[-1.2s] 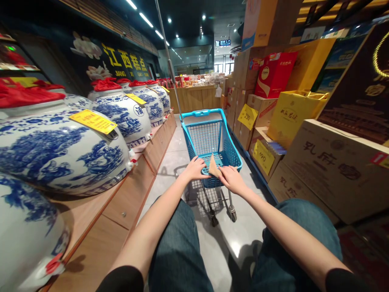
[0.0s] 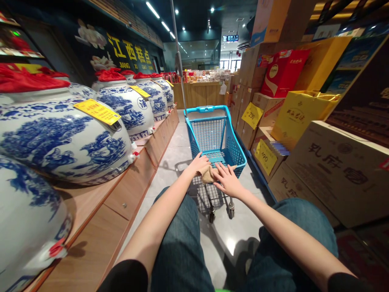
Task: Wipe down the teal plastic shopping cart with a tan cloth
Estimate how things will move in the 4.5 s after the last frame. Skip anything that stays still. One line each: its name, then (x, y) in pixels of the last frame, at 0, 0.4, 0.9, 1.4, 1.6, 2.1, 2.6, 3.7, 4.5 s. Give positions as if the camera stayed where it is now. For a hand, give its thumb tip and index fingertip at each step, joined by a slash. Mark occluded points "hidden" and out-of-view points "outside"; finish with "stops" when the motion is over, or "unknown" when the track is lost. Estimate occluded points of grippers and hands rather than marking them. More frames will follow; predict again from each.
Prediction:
teal plastic shopping cart: (214, 145) (214, 145) (213, 144) (213, 141) stops
tan cloth: (210, 174) (210, 173) (210, 173) (215, 168) stops
left hand: (206, 169)/(207, 168) (207, 168)/(207, 169) (209, 167)/(210, 166) (211, 167)/(212, 166) (213, 167)/(214, 165) (211, 165)/(215, 160) (207, 163)/(214, 159) (213, 162)/(212, 167) (213, 162)/(212, 167)
right hand: (214, 182)/(210, 171) (214, 181)/(210, 170) (214, 181)/(210, 169) (219, 176)/(217, 164) (224, 170)/(223, 160) (225, 171)/(226, 160) (222, 174)/(221, 161) stops

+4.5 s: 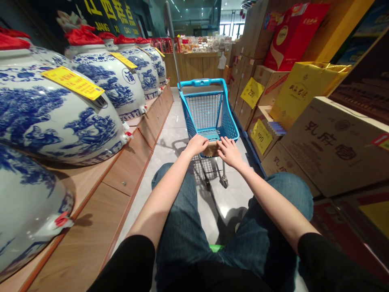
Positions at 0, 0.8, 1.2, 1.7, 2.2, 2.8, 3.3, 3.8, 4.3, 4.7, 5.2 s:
tan cloth: (211, 148) (210, 149) (210, 149) (215, 149) (216, 149) (214, 147) (220, 148) (226, 146) stops
left hand: (207, 142)/(207, 147) (208, 142)/(207, 147) (208, 142)/(206, 147) (211, 146)/(207, 148) (213, 147)/(209, 148) (214, 149)/(214, 142) (217, 148)/(219, 143) (221, 145)/(220, 144) (219, 145)/(219, 142) (219, 145)/(219, 143) (222, 146)/(222, 143)
right hand: (218, 151)/(216, 141) (216, 153)/(214, 141) (217, 153)/(214, 142) (222, 149)/(220, 143) (223, 155)/(217, 142) (223, 156)/(216, 143) (227, 156)/(219, 141) (232, 153)/(228, 139) (230, 152)/(227, 139) (231, 152)/(227, 139) (228, 156)/(224, 140)

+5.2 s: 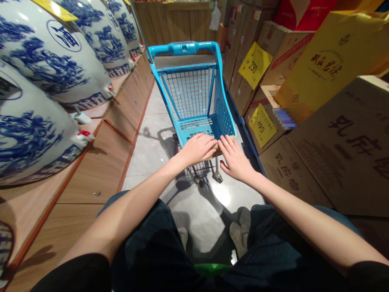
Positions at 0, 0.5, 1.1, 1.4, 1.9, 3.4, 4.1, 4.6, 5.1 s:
teal plastic shopping cart: (193, 102) (191, 101) (192, 102) (194, 103) (203, 105) (209, 105) (202, 106) (196, 111) (191, 113)
tan cloth: (219, 148) (226, 145) (221, 147) (217, 148) (189, 147) (195, 143) (222, 148) (220, 145) (224, 145)
left hand: (215, 150)/(216, 144) (220, 163)/(227, 147) (213, 159)/(219, 143) (208, 156)/(215, 143) (214, 163)/(215, 143) (194, 142)/(191, 145) (217, 152)/(221, 145) (204, 138)/(207, 129) (195, 132)/(198, 122)
right hand: (223, 159)/(217, 140) (233, 148)/(234, 125) (235, 148)/(228, 137) (231, 147)/(225, 140) (225, 159)/(217, 142) (226, 163)/(217, 143) (241, 158)/(239, 137) (229, 159)/(225, 140) (232, 156)/(224, 151)

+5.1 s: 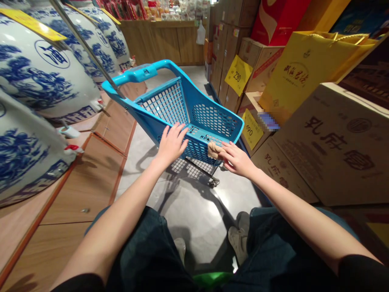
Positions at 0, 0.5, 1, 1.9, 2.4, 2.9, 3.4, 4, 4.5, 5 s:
tan cloth: (215, 150) (228, 146) (232, 141) (230, 140) (236, 141) (235, 140) (232, 139) (234, 136) (229, 138) (224, 137)
left hand: (186, 140)/(188, 130) (191, 135)/(191, 133) stops
right hand: (223, 160)/(215, 156) (230, 149)/(226, 144) (228, 151)/(225, 133) (231, 151)/(226, 133) (234, 150)/(233, 133) (231, 152)/(230, 134) (228, 155)/(225, 136) (233, 151)/(232, 131) (227, 152)/(227, 133) (226, 154)/(222, 136)

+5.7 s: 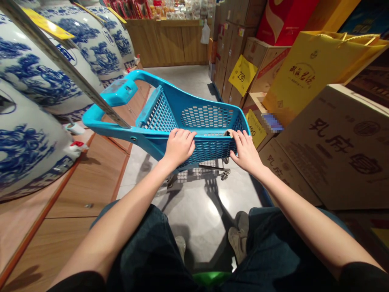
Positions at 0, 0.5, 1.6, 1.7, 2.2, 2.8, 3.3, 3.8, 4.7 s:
tan cloth: (230, 134) (229, 134) (225, 133) (225, 134) (228, 133) (232, 136) (220, 147) (218, 145) (222, 147)
right hand: (230, 151)/(231, 132) (228, 151)/(229, 133) (227, 150)/(228, 131) (226, 151)/(227, 132) (229, 148)/(230, 132) (240, 137)/(233, 136) (227, 147)/(223, 138) (225, 148)/(220, 136) (224, 147)/(224, 135)

